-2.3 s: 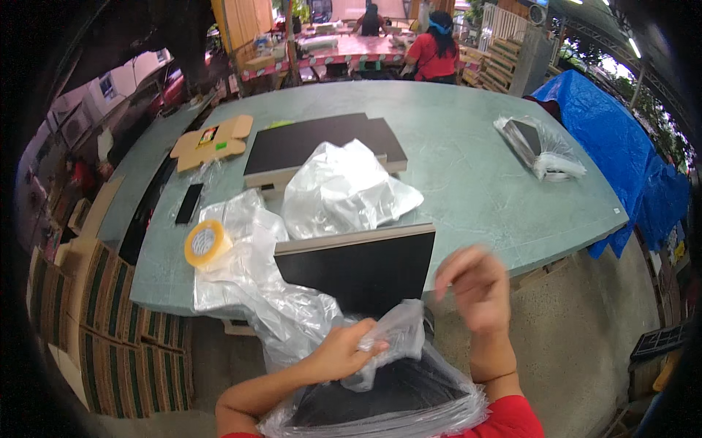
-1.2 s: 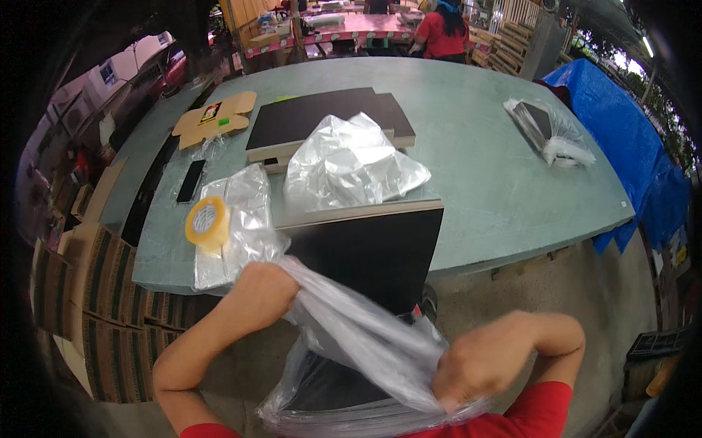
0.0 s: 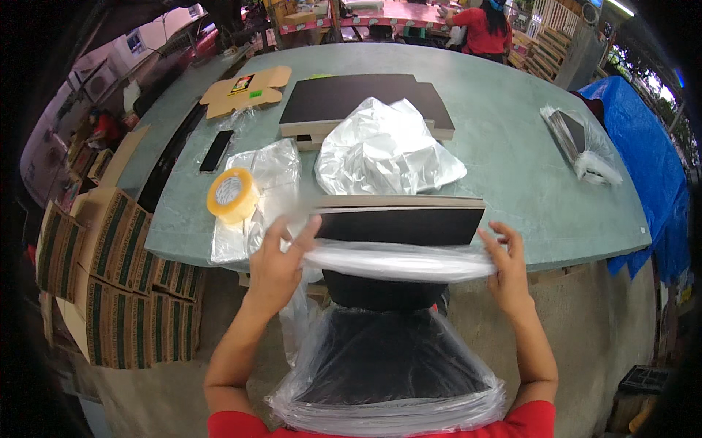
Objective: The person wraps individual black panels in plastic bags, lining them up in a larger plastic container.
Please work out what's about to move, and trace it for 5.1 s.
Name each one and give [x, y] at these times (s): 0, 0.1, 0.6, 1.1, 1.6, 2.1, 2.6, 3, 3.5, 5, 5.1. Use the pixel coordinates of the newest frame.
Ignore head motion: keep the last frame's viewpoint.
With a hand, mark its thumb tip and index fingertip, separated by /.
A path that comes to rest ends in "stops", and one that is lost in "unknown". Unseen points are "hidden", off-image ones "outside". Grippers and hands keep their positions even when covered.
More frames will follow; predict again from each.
clear plastic bag: [395, 261] [397, 245] [401, 268] [390, 349] [399, 305] [393, 355] [391, 367] stops
clear plastic bag: hidden hidden hidden hidden hidden hidden [374, 275] [395, 275] [388, 286] [390, 300] [386, 296]
black panel with white back: [389, 254] [392, 254] [395, 286] [390, 354] [399, 307] [393, 353] [390, 366] stops
left hand: [293, 256]/[315, 221] [295, 238]/[320, 196] [288, 273]/[308, 250] [299, 320]/[314, 321] [342, 307]/[342, 311] [347, 384]/[347, 376] [373, 222]/[372, 225] [389, 280]/[381, 274] [376, 285]/[371, 280] [310, 244]/[318, 251] [296, 258]/[301, 253]
right hand: [493, 264]/[483, 227] [494, 246]/[487, 210] [506, 261]/[496, 234] [464, 329]/[451, 324] [445, 312]/[443, 312] [426, 389]/[387, 372] [385, 299]/[383, 292] [401, 292]/[402, 274] [419, 304]/[427, 261] [421, 283]/[415, 283] [424, 281]/[422, 282]

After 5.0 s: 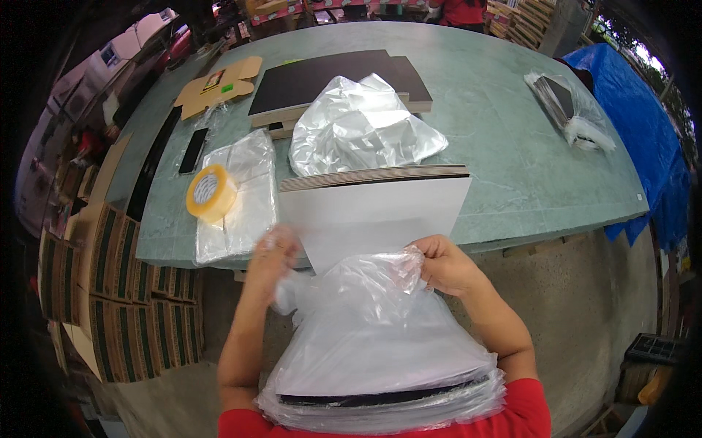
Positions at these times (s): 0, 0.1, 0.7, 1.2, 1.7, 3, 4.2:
clear plastic bag: [373, 285] [367, 279] [370, 283] [353, 253] [403, 264] [422, 282] [382, 325]
black panel with white back: [375, 221] [375, 221] [375, 221] [375, 221] [375, 221] [375, 221] [382, 328]
left hand: [286, 233]/[296, 240] [269, 250]/[274, 243] [284, 246]/[279, 249] [242, 226]/[242, 224] [379, 281]/[377, 269] [351, 374]/[357, 365] [300, 304]/[310, 292]
right hand: [402, 264]/[397, 265] [407, 262]/[404, 263] [440, 254]/[426, 258] [454, 242]/[450, 251] [436, 214]/[416, 230] [452, 243]/[449, 230] [451, 293]/[440, 287]

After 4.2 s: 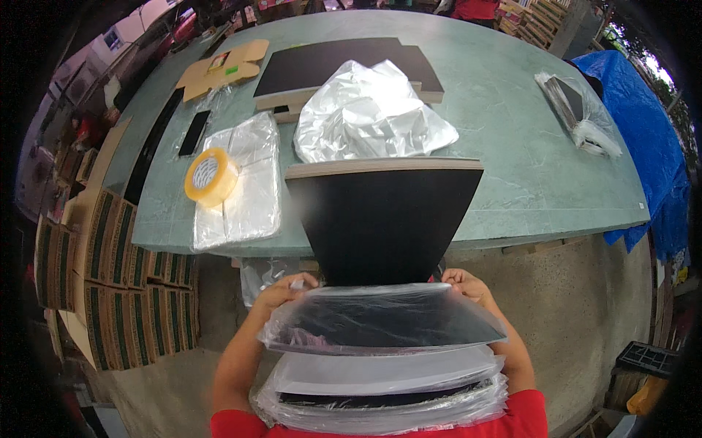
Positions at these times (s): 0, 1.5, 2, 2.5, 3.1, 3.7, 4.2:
clear plastic bag: [384, 320] [366, 337] [377, 346] [395, 360] stops
clear plastic bag: hidden hidden hidden [354, 277] [374, 303] [371, 292] [390, 274]
black panel with white back: [384, 323] [366, 337] [377, 345] [395, 360] stops
left hand: [299, 296]/[309, 283] [350, 295]/[341, 291] [366, 311]/[362, 309] [346, 226]/[348, 225] [376, 247]/[379, 233] [346, 250]/[341, 239] [398, 281]/[375, 279]
right hand: [455, 289]/[444, 282] [542, 435]/outside [399, 317]/[402, 303] [384, 299]/[374, 283] [374, 282]/[368, 275] [410, 267]/[412, 255] [433, 239]/[421, 256]

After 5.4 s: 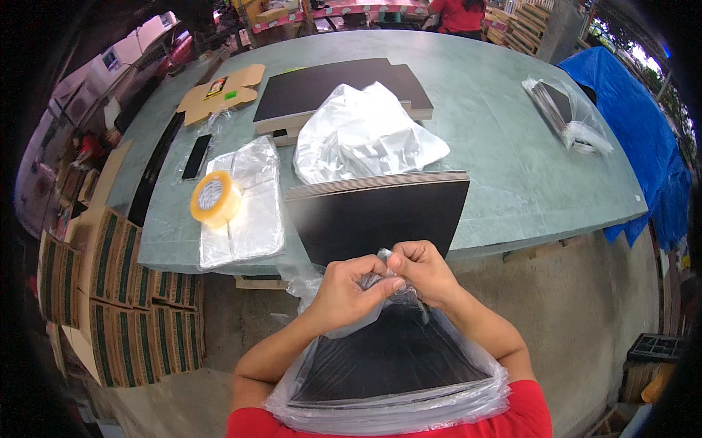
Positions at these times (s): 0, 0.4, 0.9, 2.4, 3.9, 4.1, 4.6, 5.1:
clear plastic bag: [371, 293] [376, 290] [376, 293] [406, 275] [381, 271] [380, 235] [387, 305] [386, 336]
black panel with white back: [378, 224] [378, 224] [378, 224] [378, 224] [376, 262] [378, 255] [387, 308] [386, 336]
left hand: [396, 283]/[387, 281] [387, 279]/[381, 279] [391, 280]/[383, 278] [344, 339]/[350, 333] [270, 281]/[278, 269] [276, 243]/[282, 229] [269, 321]/[275, 296] [333, 297]/[324, 285]
right hand: [388, 254]/[392, 275] [395, 275]/[394, 275] [401, 265]/[397, 272] [455, 274]/[456, 263] [503, 254]/[495, 230] [492, 228]/[480, 202] [495, 296]/[481, 277] [442, 281]/[440, 285]

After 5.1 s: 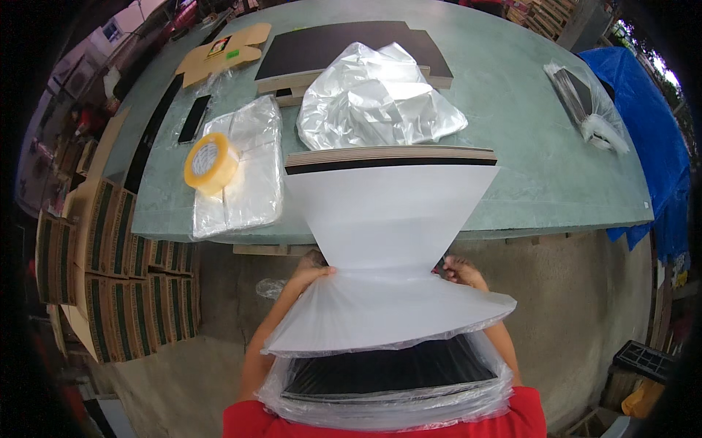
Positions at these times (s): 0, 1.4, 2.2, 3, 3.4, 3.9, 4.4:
clear plastic bag: [386, 314] [388, 359] [392, 348] stops
clear plastic bag: [271, 288] [274, 300] [378, 262] [515, 287] [419, 236] [395, 215] [416, 245]
black panel with white back: [386, 314] [388, 359] [392, 348] stops
left hand: [333, 268]/[324, 255] [363, 385]/[379, 368] [366, 214]/[363, 220] [318, 257]/[335, 253] [390, 199]/[389, 207] [368, 177]/[364, 194] [404, 248]/[399, 218]
right hand: [447, 259]/[445, 264] [420, 383]/[384, 357] [409, 281]/[410, 266] [530, 251]/[509, 253] [466, 222]/[457, 216] [471, 236]/[476, 168] [447, 180]/[438, 214]

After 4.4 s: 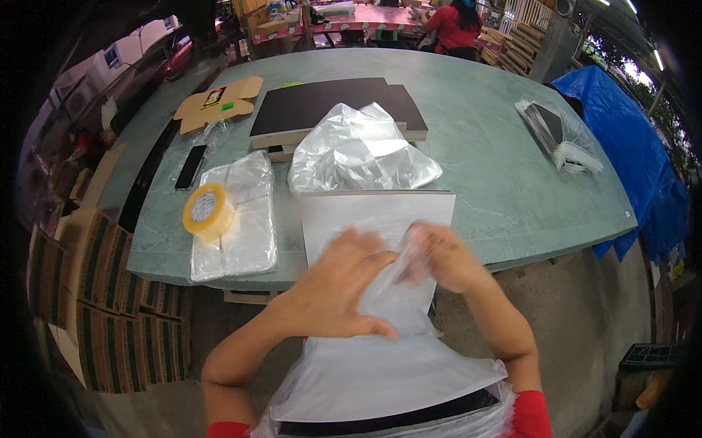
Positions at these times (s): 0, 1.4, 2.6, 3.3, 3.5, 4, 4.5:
clear plastic bag: [397, 285] [375, 277] [388, 335] [380, 386] [381, 379] [381, 379] hidden
black panel with white back: [376, 246] [376, 246] [388, 336] [380, 386] [381, 379] [381, 379] hidden
left hand: [385, 286]/[380, 261] [306, 312]/[307, 295] [310, 335]/[311, 332] [335, 346]/[341, 342] [326, 326]/[313, 316] [331, 328]/[317, 324] [347, 405]/[364, 389]
right hand: [419, 226]/[414, 256] [440, 300]/[438, 289] [434, 328]/[428, 322] [405, 344]/[404, 344] [423, 315]/[431, 313] [410, 303]/[421, 295] [401, 401]/[367, 379]

